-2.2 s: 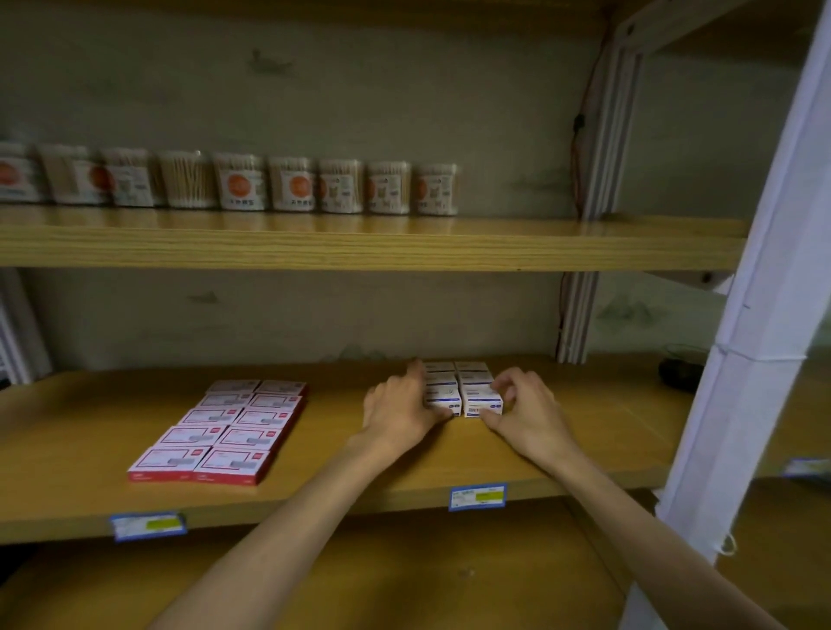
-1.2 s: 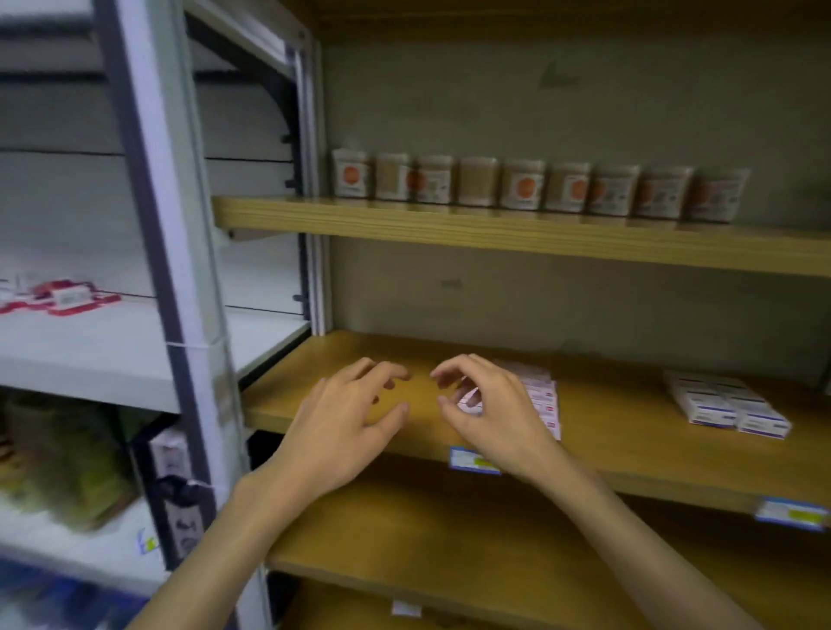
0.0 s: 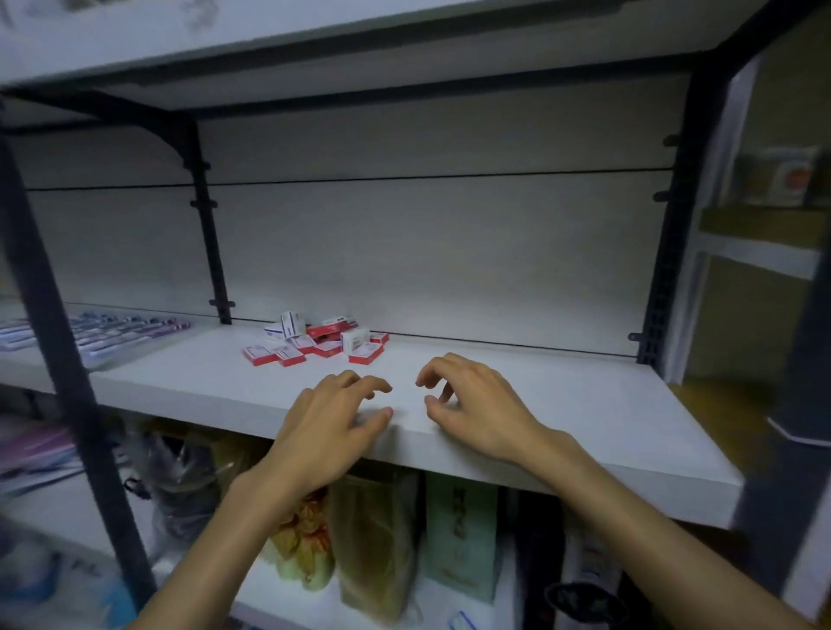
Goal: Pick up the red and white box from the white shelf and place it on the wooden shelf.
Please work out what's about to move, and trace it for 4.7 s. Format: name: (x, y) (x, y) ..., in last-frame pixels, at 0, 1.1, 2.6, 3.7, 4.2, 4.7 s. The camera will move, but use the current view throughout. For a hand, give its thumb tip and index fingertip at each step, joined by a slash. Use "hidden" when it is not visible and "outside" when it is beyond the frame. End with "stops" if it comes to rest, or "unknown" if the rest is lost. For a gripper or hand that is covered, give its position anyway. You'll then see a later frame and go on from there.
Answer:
red and white staple box: (258, 355) (208, 344) (181, 347) (174, 347) (149, 332) (193, 336)
red and white staple box: (288, 355) (288, 355) (277, 365) (276, 337) (289, 339) (324, 357)
left hand: (394, 404)/(393, 383) (233, 356)/(264, 354) (225, 369)/(232, 352) (219, 371)/(226, 351) (212, 361)/(215, 339) (267, 369)/(273, 336)
right hand: (422, 393)/(415, 381) (290, 353)/(298, 352) (269, 376)/(265, 350) (261, 343)/(272, 330) (270, 343)/(288, 328) (310, 372)/(330, 345)

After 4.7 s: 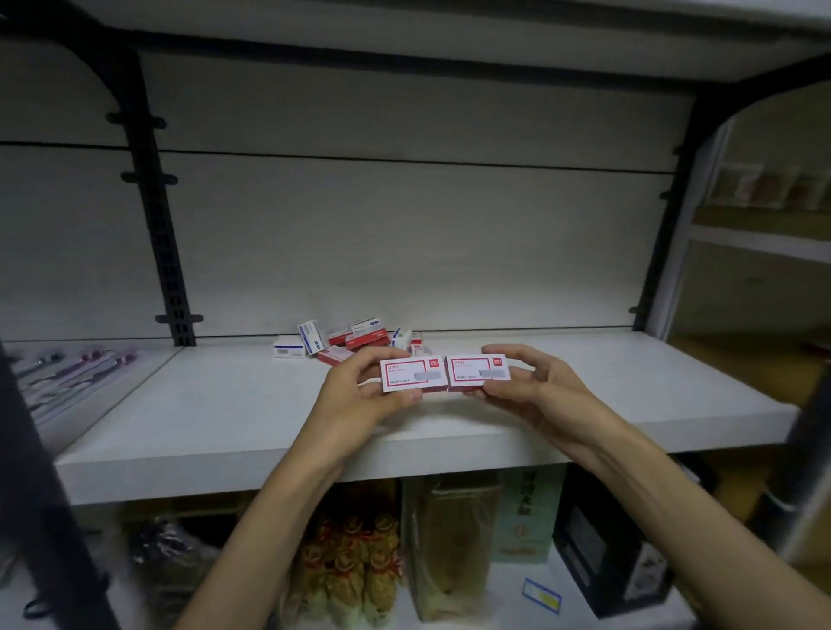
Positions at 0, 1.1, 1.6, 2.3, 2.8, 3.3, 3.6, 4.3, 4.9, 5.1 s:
red and white staple box: (413, 374) outside outside outside outside outside outside outside hidden hidden
red and white staple box: (478, 370) outside outside outside outside outside outside outside hidden hidden
left hand: (419, 397)/(409, 356) outside outside outside outside/(827, 334) outside outside outside (589, 403)/(551, 375) (489, 370)/(461, 350)
right hand: (485, 391)/(481, 356) outside outside outside outside outside outside outside (625, 387)/(608, 376) (530, 364)/(522, 353)

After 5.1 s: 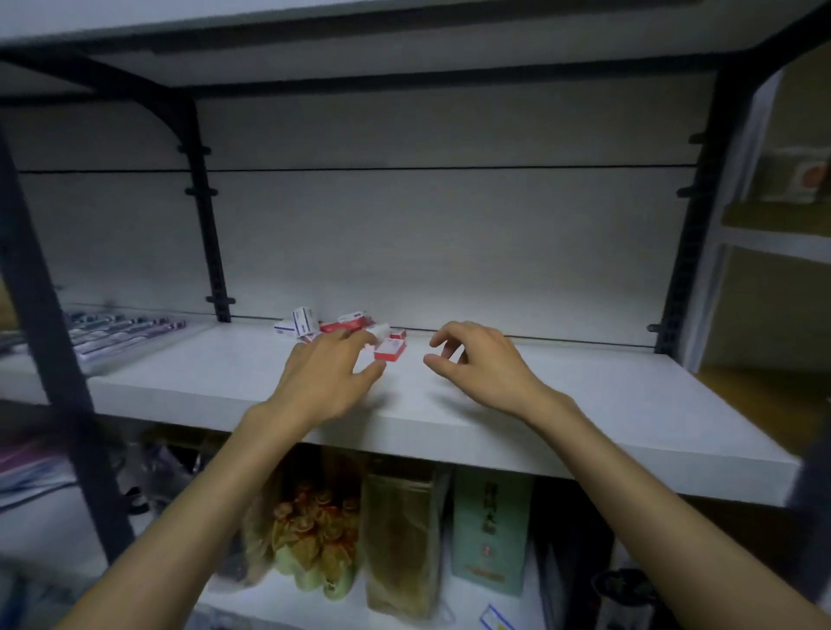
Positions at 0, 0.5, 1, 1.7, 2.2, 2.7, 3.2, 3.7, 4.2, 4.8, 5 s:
blue and white paper clip box: (305, 321) (302, 317) (300, 314) (301, 301) (305, 299) (311, 298) (313, 302) (316, 304) (317, 306) (326, 304) (340, 308)
blue and white paper clip box: (378, 334) (378, 334) (378, 334) (378, 325) (376, 307) (371, 305) (371, 301) (377, 308) (373, 304) (391, 312) (408, 321)
left hand: (385, 356)/(376, 337) (314, 317)/(313, 305) (313, 314)/(294, 320) (321, 320)/(316, 299) (318, 316)/(314, 295) (314, 312)/(323, 294) (316, 315)/(325, 298) (319, 316)/(328, 299) (319, 316)/(327, 301) (327, 328)/(334, 300) (344, 330)/(349, 303)
right hand: (424, 355)/(431, 346) (379, 329)/(385, 320) (361, 317)/(381, 303) (363, 339)/(380, 312) (367, 318)/(375, 296) (363, 307)/(369, 294) (359, 318)/(362, 299) (359, 312)/(369, 300) (367, 311)/(365, 310) (387, 311)/(387, 301) (403, 321)/(403, 311)

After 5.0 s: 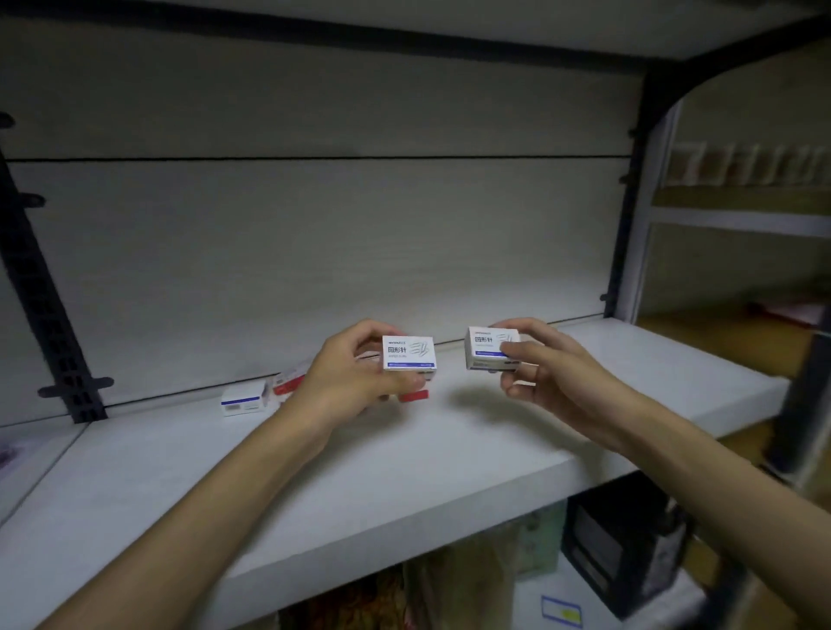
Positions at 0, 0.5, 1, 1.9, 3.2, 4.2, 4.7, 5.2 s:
blue and white paper clip box: (409, 355) (764, 383) outside outside outside hidden hidden hidden
blue and white paper clip box: (492, 348) outside outside outside outside hidden hidden hidden
left hand: (423, 383)/(408, 343) (798, 416)/(769, 367) outside outside outside outside outside/(817, 389) (592, 418)/(561, 385)
right hand: (500, 351)/(486, 337) outside/(811, 370) outside outside outside outside outside (606, 386)/(580, 379)

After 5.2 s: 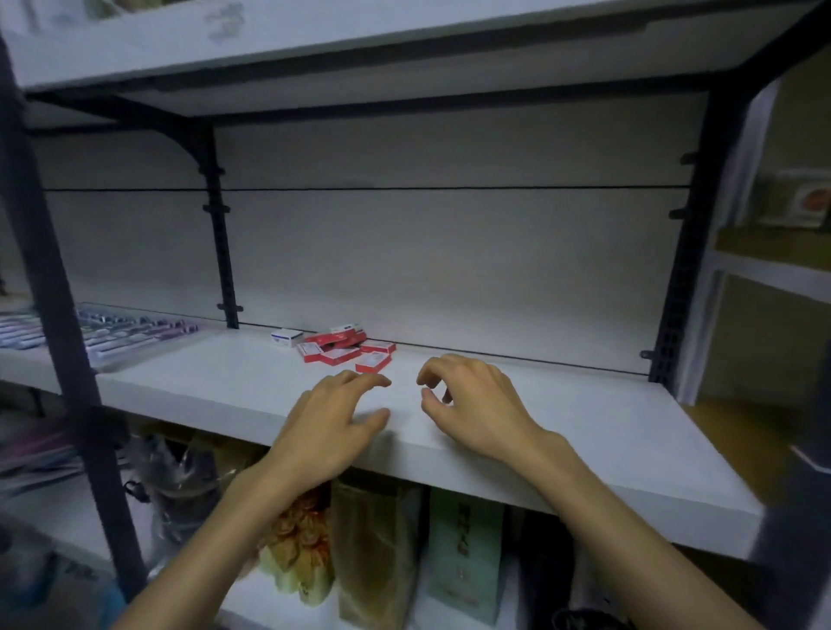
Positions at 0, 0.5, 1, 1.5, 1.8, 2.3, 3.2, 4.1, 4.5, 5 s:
blue and white paper clip box: (287, 336) (287, 336) (291, 331) (297, 324) (295, 319) (297, 338) (287, 348) (530, 488) outside outside
red and white staple box: (373, 362) (373, 362) (373, 362) (371, 359) (372, 361) (363, 360) (368, 351) (623, 512) outside outside
left hand: (390, 404)/(392, 374) (309, 350)/(316, 340) (292, 340)/(301, 326) (289, 323)/(299, 301) (285, 309)/(303, 301) (300, 352)/(289, 323) (286, 367)/(292, 339) (537, 530)/(537, 482) outside outside
right hand: (420, 387)/(415, 378) (373, 373)/(394, 365) (372, 354)/(388, 366) (354, 357)/(382, 362) (362, 364)/(380, 361) (364, 375)/(369, 353) (353, 357)/(369, 345) (613, 545)/(618, 488) outside outside

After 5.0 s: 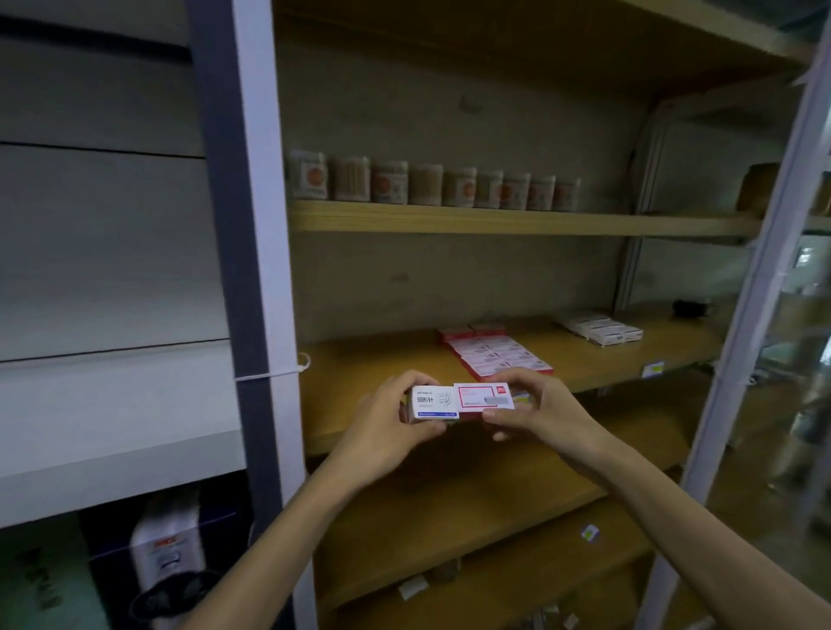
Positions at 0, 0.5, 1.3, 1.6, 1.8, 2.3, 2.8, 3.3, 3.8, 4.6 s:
blue and white paper clip box: (434, 403) (471, 351) (573, 328) (627, 340) (631, 343) (632, 343) (632, 343) hidden hidden hidden
red and white staple box: (484, 397) (508, 339) (505, 336) (504, 334) (504, 334) (504, 334) (504, 334) (504, 334) hidden hidden
left hand: (447, 423)/(443, 385) (483, 369)/(474, 341) (584, 338)/(571, 319) (640, 343)/(615, 325) (640, 344)/(617, 324) (632, 330)/(617, 326) (535, 351)/(520, 333) (316, 430)/(310, 401) outside outside
right hand: (483, 415)/(482, 384) (508, 342)/(512, 330) (561, 323)/(554, 320) (616, 317)/(607, 309) (628, 319)/(618, 309) (622, 318)/(612, 304) (549, 347)/(538, 336) (354, 437)/(332, 428) outside outside

